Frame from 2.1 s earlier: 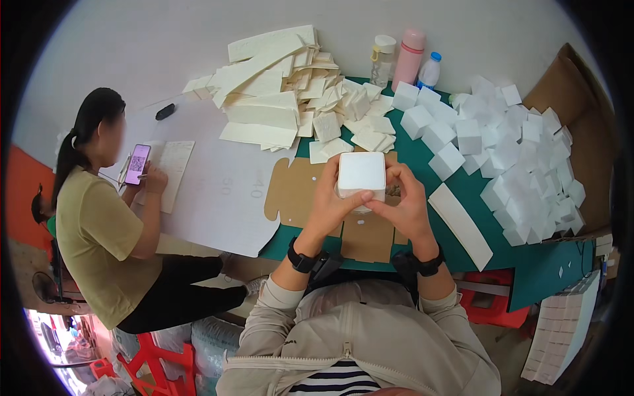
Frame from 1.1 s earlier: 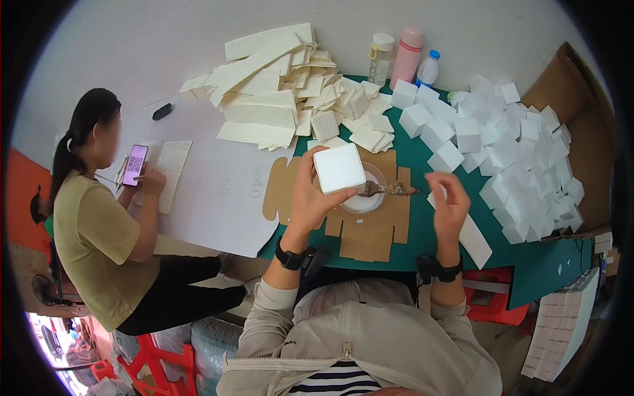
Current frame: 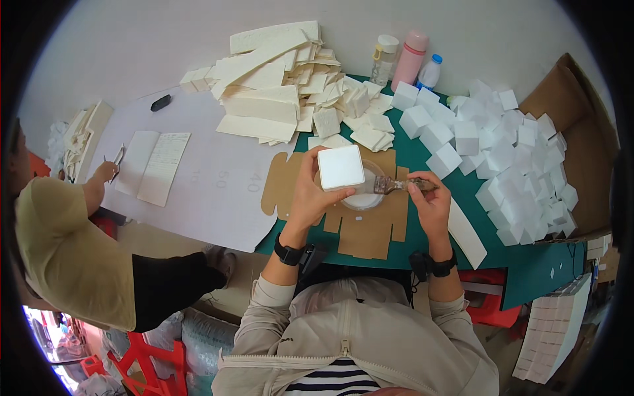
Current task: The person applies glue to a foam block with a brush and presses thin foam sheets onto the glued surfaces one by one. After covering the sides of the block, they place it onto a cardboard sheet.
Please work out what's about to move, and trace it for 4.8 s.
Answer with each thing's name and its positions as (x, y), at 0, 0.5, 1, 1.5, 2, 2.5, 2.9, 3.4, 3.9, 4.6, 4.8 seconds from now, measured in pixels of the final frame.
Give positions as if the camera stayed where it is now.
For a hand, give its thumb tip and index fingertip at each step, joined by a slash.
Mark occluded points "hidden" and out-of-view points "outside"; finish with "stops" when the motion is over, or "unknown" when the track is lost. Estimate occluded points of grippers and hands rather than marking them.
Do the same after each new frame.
white foam block with cream-wrapped sides: (341, 168) (341, 171) (341, 169) (342, 170) (343, 168) (346, 170) (347, 170) (354, 172) (354, 172) (364, 179) (363, 181)
glue brush: (396, 184) (407, 183) (408, 182) (412, 183) (411, 186) (413, 184) (412, 184) (418, 168) (410, 174) (397, 170) (414, 172)
left hand: (355, 192)/(330, 150) (351, 195)/(327, 151) (352, 194)/(324, 150) (352, 194)/(323, 150) (354, 194)/(325, 150) (356, 194)/(327, 151) (355, 193)/(329, 151) (361, 193)/(337, 151) (360, 194)/(338, 151) (365, 199)/(351, 156) (364, 203)/(350, 158)
right hand: (410, 184)/(409, 178) (435, 178)/(426, 172) (428, 185)/(423, 175) (431, 191)/(428, 180) (433, 194)/(430, 184) (438, 190)/(433, 180) (439, 188)/(434, 179) (458, 174)/(450, 163) (443, 171)/(435, 164) (438, 167)/(429, 160) (450, 169)/(441, 163)

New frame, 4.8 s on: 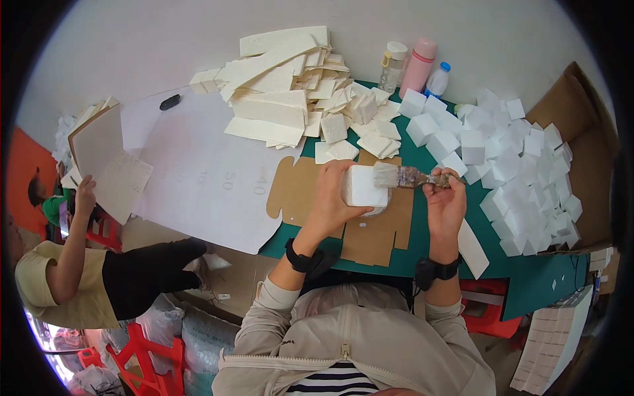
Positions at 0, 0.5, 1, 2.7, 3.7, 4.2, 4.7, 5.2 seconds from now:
white foam block with cream-wrapped sides: (367, 186) (368, 187) (361, 184) hidden (349, 178) stops
glue brush: (418, 178) (411, 178) (412, 183) (415, 179) (396, 198) stops
thin cream square foam sheet: (388, 131) (388, 131) (388, 131) (388, 131) (388, 131) (388, 131) (388, 127) (403, 123)
right hand: (453, 176)/(445, 169) (445, 175)/(437, 168) (450, 183)/(441, 177) (447, 178)/(440, 172) (428, 176)/(413, 176) (385, 135)/(383, 128) (386, 131)/(385, 129) (411, 127)/(411, 123)

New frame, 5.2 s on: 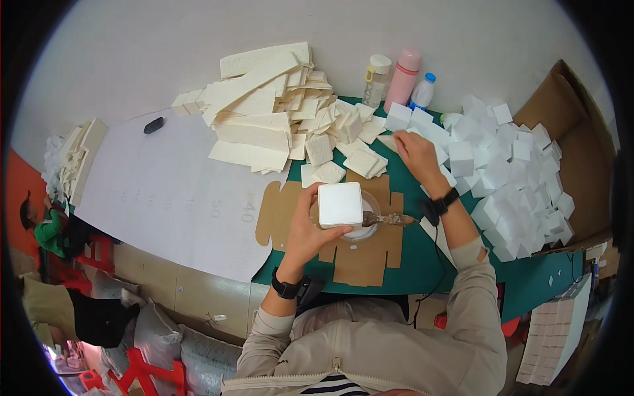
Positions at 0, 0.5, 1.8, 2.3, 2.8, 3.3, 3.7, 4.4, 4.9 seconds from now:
white foam block with cream-wrapped sides: (340, 205) (342, 202) (364, 220) (364, 220) (364, 219) (362, 218) (359, 217) (352, 213) (352, 210)
thin cream square foam sheet: (389, 142) (415, 197) (365, 227) (367, 227) (369, 225) (370, 224) (367, 222) (359, 217) (361, 213)
thin cream square foam sheet: (389, 143) (408, 196) (410, 200) stops
right hand: (397, 143)/(397, 139) (412, 206)/(410, 197) (384, 239)/(376, 226) (385, 237)/(376, 224) (384, 237)/(373, 224) (381, 237)/(371, 224) (380, 240)/(369, 224) (382, 242)/(376, 227) (378, 244)/(380, 220)

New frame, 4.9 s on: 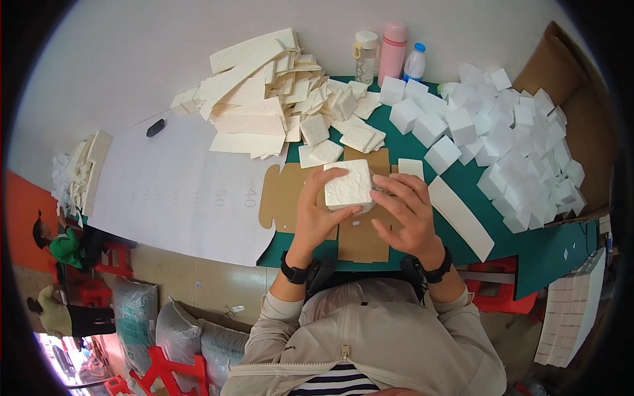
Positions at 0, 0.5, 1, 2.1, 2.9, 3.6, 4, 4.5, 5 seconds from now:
left hand: (359, 210)/(343, 174) (354, 200)/(339, 166) (357, 202)/(346, 165) (355, 205)/(340, 168) (356, 203)/(344, 168) (352, 194)/(345, 164) (354, 195)/(350, 166) (333, 173)/(346, 157) (334, 174)/(345, 161)
right hand: (378, 217)/(376, 192) (392, 215)/(393, 175) (368, 226)/(362, 181) (377, 212)/(372, 182) (377, 204)/(370, 176) (381, 208)/(364, 176) (379, 206)/(364, 176) (377, 197)/(368, 167) (380, 172)/(370, 152)

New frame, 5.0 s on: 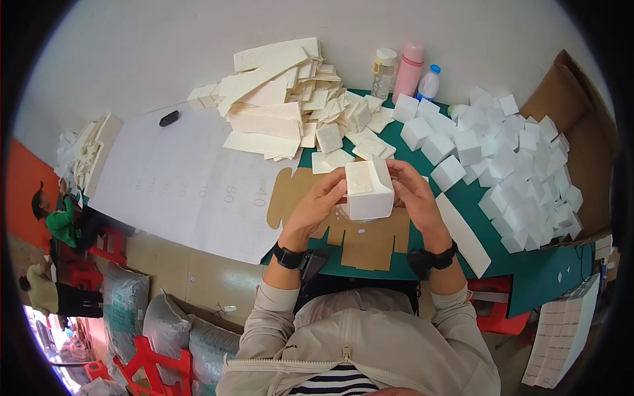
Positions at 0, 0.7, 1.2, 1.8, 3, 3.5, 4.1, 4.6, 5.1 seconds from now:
white foam block with cream-wrapped sides: (369, 189) (368, 198) (369, 194) (367, 192) (372, 204) (372, 205) (372, 203) (369, 203) (368, 198)
left hand: (346, 181)/(358, 170) (343, 177)/(360, 168) (344, 178)/(363, 170) (349, 178)/(361, 169) (371, 236)/(371, 176) (372, 236)/(366, 176) (353, 207)/(362, 177) (357, 214)/(363, 178) (375, 224)/(360, 173)
right hand: (390, 183)/(382, 163) (390, 186)/(378, 174) (390, 179)/(378, 170) (394, 177)/(384, 170) (379, 230)/(384, 180) (380, 233)/(382, 184) (379, 232)/(388, 179) (376, 231)/(382, 180) (370, 223)/(388, 176)

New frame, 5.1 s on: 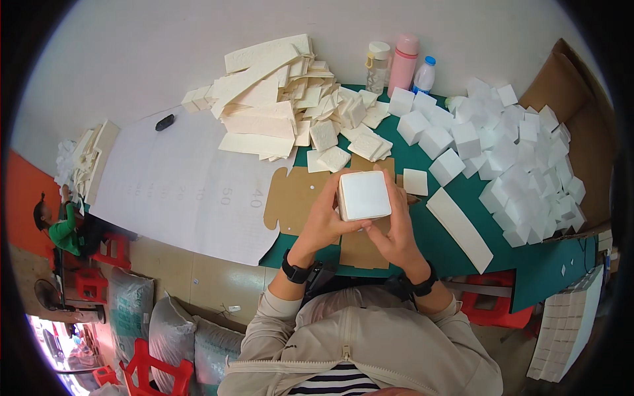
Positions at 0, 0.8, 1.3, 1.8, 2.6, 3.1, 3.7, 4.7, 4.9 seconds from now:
white foam block with cream-wrapped sides: (364, 196) (336, 179) (326, 185) (324, 187) (320, 184) (346, 189) (343, 188) (353, 198) (352, 198)
glue brush: hidden (385, 199) (391, 196) (403, 191) (404, 189) (393, 176) (396, 180) (389, 180) (406, 178)
left hand: (371, 223)/(354, 171) (348, 203)/(325, 159) (339, 207)/(313, 163) (337, 209)/(315, 168) (332, 205)/(312, 166) (356, 215)/(338, 167) (354, 215)/(335, 168) (360, 226)/(345, 174) (358, 227)/(344, 175)
right hand: (366, 221)/(383, 173) (393, 205)/(395, 189) (406, 197)/(404, 189) (429, 188)/(423, 182) (436, 186)/(429, 180) (438, 166)/(424, 161) (440, 170)/(428, 165) (434, 166)/(421, 163) (444, 170)/(431, 167)

